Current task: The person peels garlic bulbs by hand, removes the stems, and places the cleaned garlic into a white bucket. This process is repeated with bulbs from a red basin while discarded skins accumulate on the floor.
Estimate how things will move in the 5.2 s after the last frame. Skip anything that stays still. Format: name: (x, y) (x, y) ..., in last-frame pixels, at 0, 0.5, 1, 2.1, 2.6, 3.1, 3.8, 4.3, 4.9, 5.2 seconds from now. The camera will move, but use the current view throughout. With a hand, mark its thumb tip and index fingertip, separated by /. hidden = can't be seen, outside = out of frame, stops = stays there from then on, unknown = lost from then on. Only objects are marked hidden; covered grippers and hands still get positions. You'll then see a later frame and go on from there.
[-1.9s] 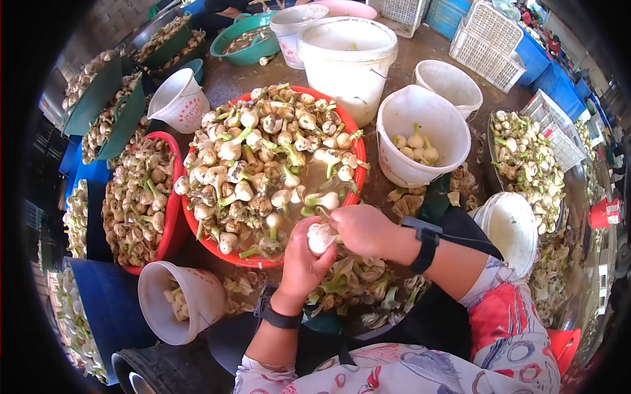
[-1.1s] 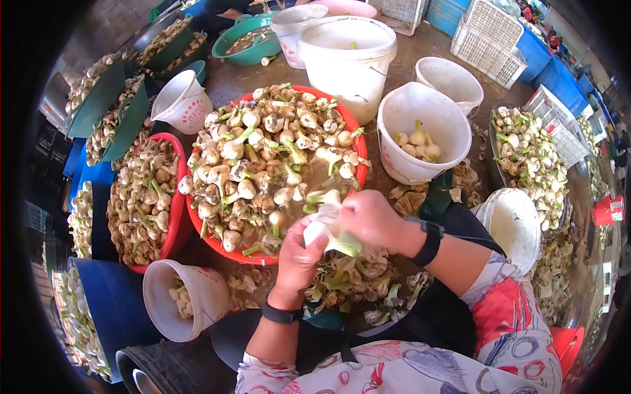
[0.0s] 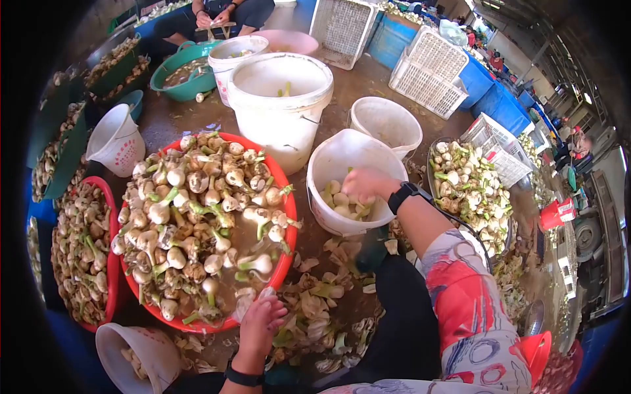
garlic bulb with green stem: hidden hidden hidden (212, 305) (257, 345) (250, 324) (254, 338) (204, 328) (236, 321) (250, 327)
left hand: (265, 303)/(272, 298) (280, 287)/(285, 286) (284, 288)/(290, 287) (205, 294)/(218, 288) (240, 331)/(258, 327) (233, 318)/(247, 313) (234, 327)/(246, 323) (189, 308)/(204, 296) (235, 319)/(241, 306) (239, 324)/(251, 316)
right hand: (349, 188)/(353, 188) (346, 182)/(351, 187) (339, 81)/(340, 79) (220, 304)/(223, 288) (266, 340)/(281, 351) (266, 334)/(274, 331) (264, 336)/(276, 348) (279, 325)/(284, 320) (263, 329)/(268, 328) (275, 329)/(279, 324)

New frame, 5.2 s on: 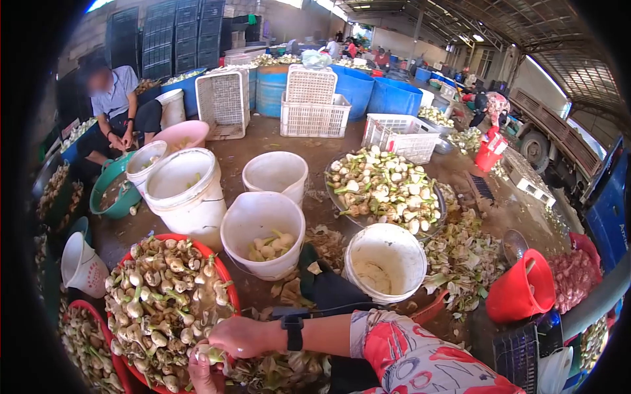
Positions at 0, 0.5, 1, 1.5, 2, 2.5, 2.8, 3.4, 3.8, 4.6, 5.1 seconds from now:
garlic bulb with green stem: (204, 353) (218, 358) (205, 361) (229, 368) (221, 363) (230, 372) (209, 364) (194, 373) hidden hidden hidden
left hand: (199, 355)/(208, 350) (202, 354)/(218, 353) (203, 357)/(206, 347) (220, 360)/(218, 350) (218, 361)/(205, 344) (225, 363)/(218, 349) (205, 367)/(198, 348) (178, 364)/(183, 353) unknown
right hand: (221, 350)/(223, 347) (228, 361)/(233, 356) (217, 353)/(226, 352) (227, 358)/(231, 355) (226, 349)/(228, 348) (228, 363)/(227, 360) (220, 354)/(226, 357) (206, 324)/(205, 338) (205, 368)/(209, 366) (185, 366)/(183, 362) (205, 329)/(200, 323)

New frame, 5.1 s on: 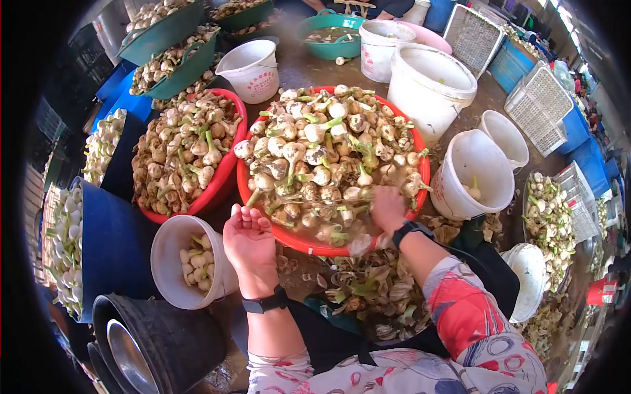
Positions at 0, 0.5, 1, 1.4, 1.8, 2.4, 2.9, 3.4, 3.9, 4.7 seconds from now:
large garlic bulb with thick stem: hidden hidden (365, 215) (374, 231) (390, 231) (393, 238) (363, 227) (387, 239) (385, 226) (297, 219)
left hand: (238, 212)/(237, 206) (270, 199)/(275, 193) (368, 215)/(366, 193) (361, 220)/(373, 217) (386, 224)/(386, 216) (390, 228)/(389, 220) (349, 210)/(371, 209) (374, 217)/(393, 217) (373, 219)/(382, 212) (291, 207)/(301, 204)
right hand: (375, 204)/(376, 196) (367, 215)/(366, 209) (377, 198)/(371, 217) (403, 246)/(401, 255) (404, 248)/(407, 255) (410, 254)/(412, 256) (410, 251)/(415, 249) (410, 235)/(407, 238) (405, 244)/(406, 242) (397, 285)/(404, 282)

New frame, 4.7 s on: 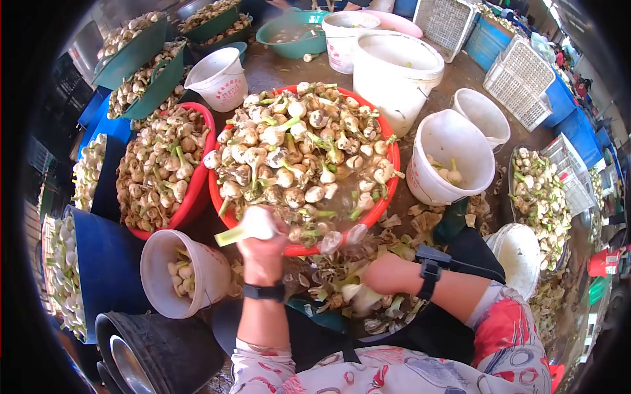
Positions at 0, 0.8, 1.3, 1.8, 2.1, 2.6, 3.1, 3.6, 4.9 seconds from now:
large garlic bulb with thick stem: (255, 224) (333, 236) (335, 254) (357, 259) (341, 256) (324, 264) (355, 269) (354, 257) (339, 229)
garlic bulb with green stem: hidden (336, 205) (339, 216) (358, 229) (347, 220) (341, 231) (361, 230) (357, 217) (375, 252)
left hand: (249, 213)/(257, 208) (327, 211)/(325, 197) (325, 218)/(347, 214) (361, 231)/(358, 219) (339, 215)/(353, 211) (328, 222)/(353, 216) (370, 236)/(368, 214) (361, 226)/(351, 206) (322, 219)/(342, 213)
right hand: (368, 280)/(375, 277) (343, 178)/(337, 191) (362, 209)/(375, 225) (377, 225)/(381, 230) (389, 221)/(393, 222) (381, 233)/(376, 243) (389, 211)/(392, 213) (372, 228)/(376, 232) (355, 249)/(364, 239)

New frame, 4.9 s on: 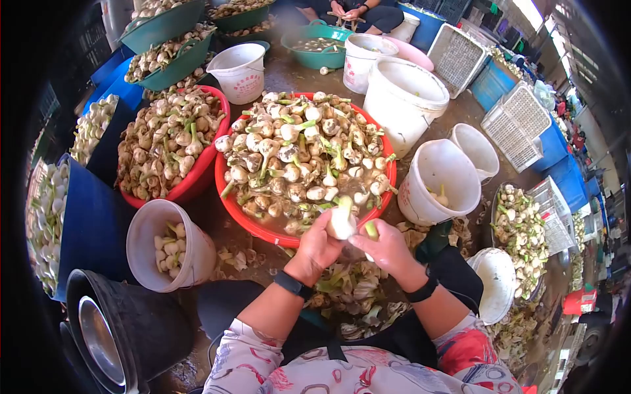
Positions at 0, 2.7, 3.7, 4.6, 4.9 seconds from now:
large garlic bulb with thick stem: (341, 222) (191, 200) hidden hidden hidden
garlic bulb with green stem: hidden hidden hidden (335, 215) (314, 202)
left hand: (328, 210)/(345, 208) (174, 190)/(191, 190) (274, 178)/(283, 177) (336, 205)/(337, 204) (303, 188)/(322, 190)
right hand: (356, 238)/(364, 232) (407, 211)/(404, 219) (340, 205)/(342, 204) (354, 224)/(359, 236) (379, 255)/(385, 251)

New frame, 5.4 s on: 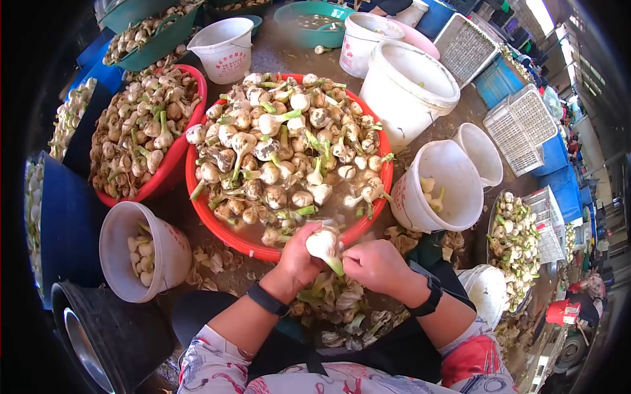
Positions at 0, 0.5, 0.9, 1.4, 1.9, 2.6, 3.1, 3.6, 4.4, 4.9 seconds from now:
garlic bulb with green stem: (322, 242) (335, 259) (339, 250) (325, 248) (335, 258) (224, 232) hidden hidden hidden hidden
garlic bulb with green stem: hidden hidden hidden hidden hidden hidden hidden (298, 202) (311, 272) (331, 256)
left hand: (312, 222)/(335, 224) (330, 238)/(347, 238) (348, 260)/(339, 232) (314, 228)/(325, 219) (327, 246)/(334, 236) (212, 214)/(226, 223) (241, 217)/(245, 214) (283, 214)/(297, 223) (305, 280)/(322, 252) (346, 277)/(344, 249)
right hand: (346, 265)/(353, 265) (345, 274)/(352, 275) (355, 255)/(358, 253) (336, 273)/(340, 273) (356, 256)/(360, 249) (345, 251)/(351, 249) (298, 225)/(302, 223) (314, 225)/(316, 215) (370, 242)/(377, 236) (359, 250)/(357, 248)

